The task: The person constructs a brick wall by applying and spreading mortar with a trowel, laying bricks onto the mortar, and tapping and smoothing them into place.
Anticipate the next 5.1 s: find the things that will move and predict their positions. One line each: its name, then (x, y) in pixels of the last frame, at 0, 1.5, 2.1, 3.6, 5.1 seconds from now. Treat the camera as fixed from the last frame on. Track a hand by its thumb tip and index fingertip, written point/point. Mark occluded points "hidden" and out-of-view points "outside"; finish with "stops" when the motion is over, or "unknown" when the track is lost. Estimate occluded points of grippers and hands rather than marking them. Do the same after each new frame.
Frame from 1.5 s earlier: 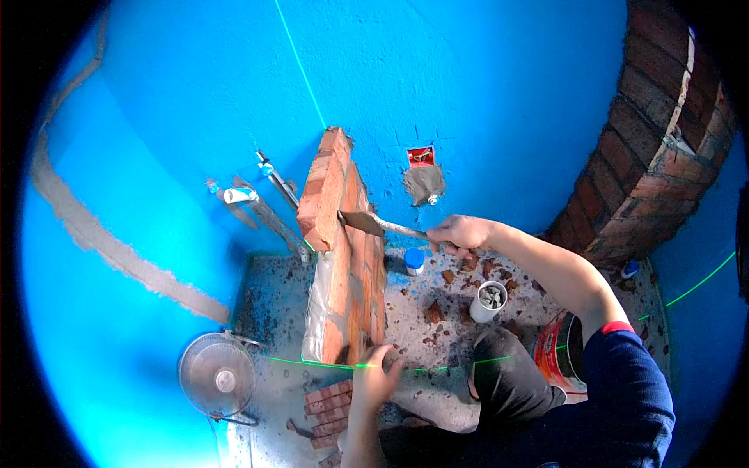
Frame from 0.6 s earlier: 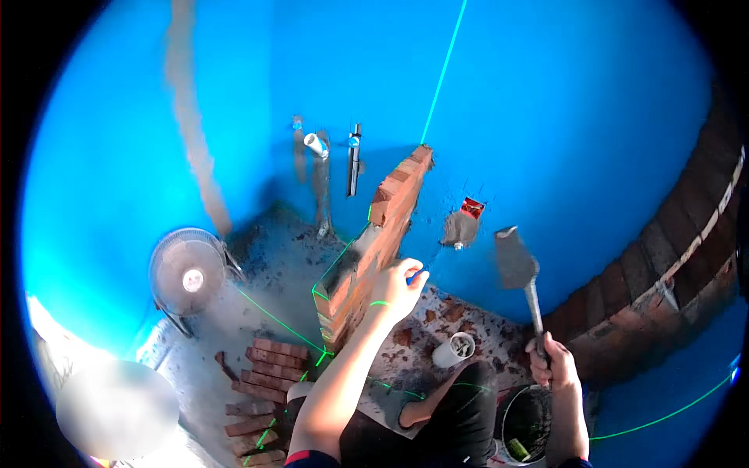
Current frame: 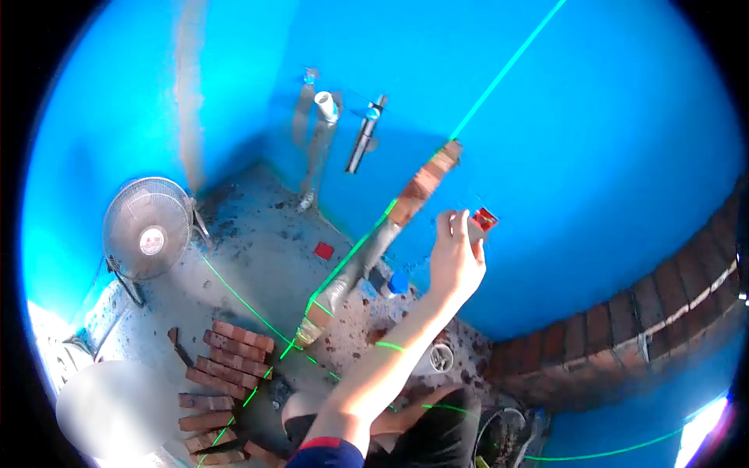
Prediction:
metal brick trowel: hidden (389, 179) (391, 187) (378, 187) (405, 159)
left hand: (477, 240)/(463, 208) (442, 203)/(420, 183) (442, 203)/(418, 182) (486, 196)/(433, 145) (441, 189)/(411, 167)
right hand: (520, 452)/(511, 463) (449, 148)/(437, 147) (449, 153)/(437, 154) (414, 140)/(428, 138) (443, 143)/(448, 141)

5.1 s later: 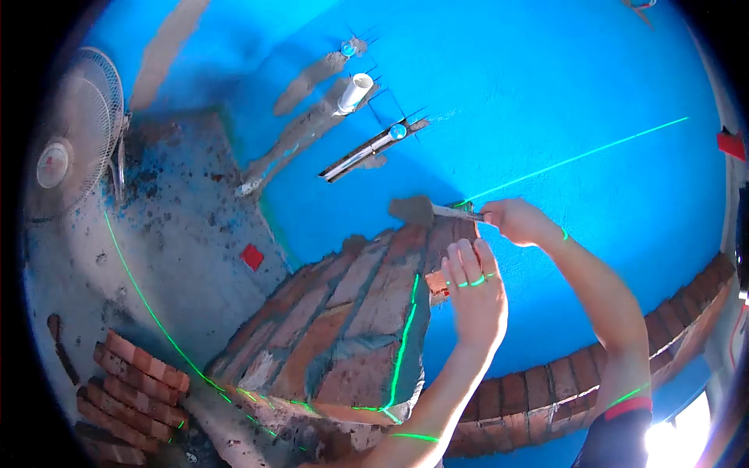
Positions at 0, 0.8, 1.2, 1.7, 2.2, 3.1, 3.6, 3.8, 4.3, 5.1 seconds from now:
metal brick trowel: (429, 211) (430, 217) (430, 220) (455, 194) (492, 214) (487, 219) (470, 190) (458, 194) (470, 199) (494, 181)
left hand: (486, 273)/(477, 241) (474, 277)/(466, 250) (475, 276)/(466, 249) (471, 280)/(467, 250) (466, 279)/(461, 253) (465, 278)/(464, 255) (479, 282)/(472, 243) (496, 287)/(496, 250) (515, 301)/(520, 282) (527, 300)/(532, 279)
right hand: (485, 218)/(483, 216) (484, 228)/(482, 224) (488, 228)/(486, 225) (513, 233)/(511, 241) (519, 271)/(509, 280) (516, 279)/(507, 288) (520, 182)/(518, 183) (507, 179)/(504, 180) (516, 177)/(512, 179) (548, 172)/(545, 174)

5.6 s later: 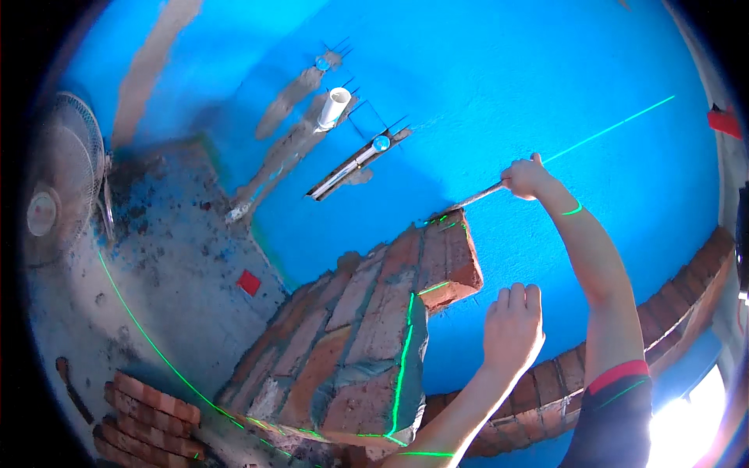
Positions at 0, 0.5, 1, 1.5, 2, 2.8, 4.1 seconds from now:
metal brick trowel: (459, 206) (452, 213) (450, 220) (442, 241) (392, 251) (367, 305) (298, 406)
left hand: (527, 313)/(530, 298) (527, 311)/(530, 295) (535, 312)/(539, 296) (556, 315)/(557, 304) (572, 331)/(571, 325) (572, 328)/(566, 326) (580, 329)/(575, 325)
right hand: (506, 184)/(506, 186) (483, 190)/(495, 190) (489, 194)/(501, 195) (488, 205)/(505, 207) (430, 218)/(455, 213) (423, 261)/(456, 253) (365, 329)/(430, 303)

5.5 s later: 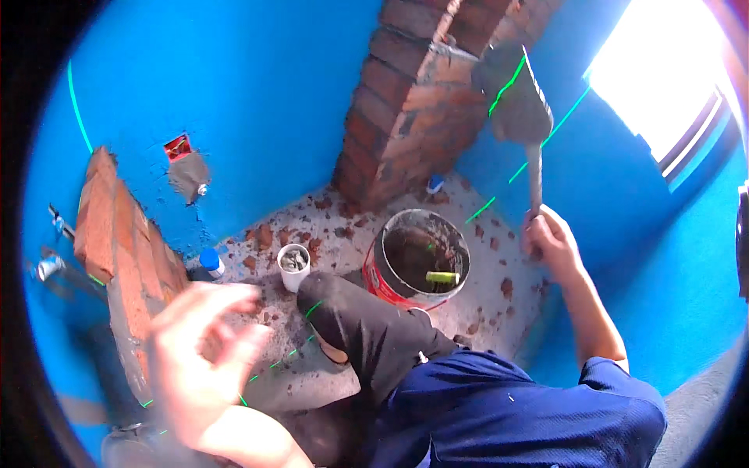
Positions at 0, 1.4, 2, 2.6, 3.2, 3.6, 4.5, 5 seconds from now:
metal brick trowel: (528, 129) (80, 309) (119, 333) (118, 349) (92, 296) (122, 278) (164, 339) (96, 363)
left hand: (263, 335)/(254, 296) (231, 367)/(223, 373) (241, 361)/(239, 359) (241, 361)/(224, 356) (234, 369)/(229, 366) (259, 363)/(234, 333) (244, 346)/(235, 338) (270, 377)/(268, 372)
right hand: (528, 220)/(522, 236) (51, 261)/(51, 238) (83, 301)/(72, 280) (72, 311)/(51, 304) unknown

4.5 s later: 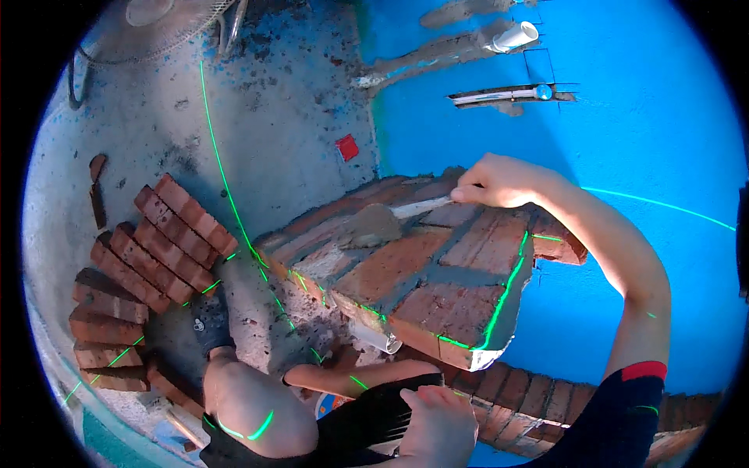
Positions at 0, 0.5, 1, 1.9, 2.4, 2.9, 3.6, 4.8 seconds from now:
metal brick trowel: (391, 216) (529, 199) (517, 457) (356, 467) outside (430, 458) (378, 454) (477, 435)
red clay brick: hidden hidden hidden hidden (96, 379) hidden hidden (440, 465)
left hand: (458, 418)/(448, 396) (421, 435)/(414, 425) (380, 403)/(381, 373) (323, 431)/(313, 414) (118, 370)/(116, 367) (173, 380)/(164, 378) (180, 378)/(170, 360) outside/(450, 443)
right hand: (457, 198)/(472, 200) (618, 269)/(603, 286) outside outside (372, 449)/(368, 450) outside outside (448, 467)/(455, 460)

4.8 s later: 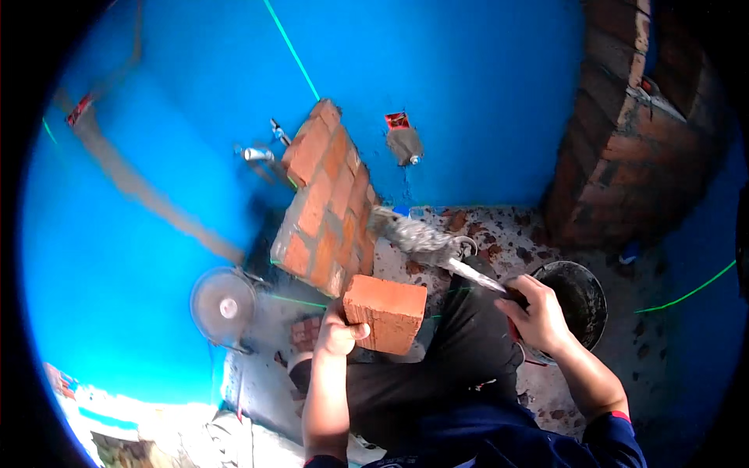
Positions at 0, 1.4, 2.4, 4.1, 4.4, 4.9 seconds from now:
metal brick trowel: (440, 254) (588, 308) (547, 326) (409, 312) (407, 288) (427, 276)
red clay brick: (385, 312) (323, 327) (354, 342) (396, 341) (358, 338) (333, 322)
left hand: (367, 328)/(366, 291) (309, 340)/(301, 319) (346, 361)/(320, 332) (352, 327)/(363, 307) (308, 321)/(339, 311) (313, 335)/(305, 295)
right hand: (502, 306)/(508, 290) (596, 345)/(600, 355) (563, 335)/(562, 335) (473, 316)/(479, 301) stops

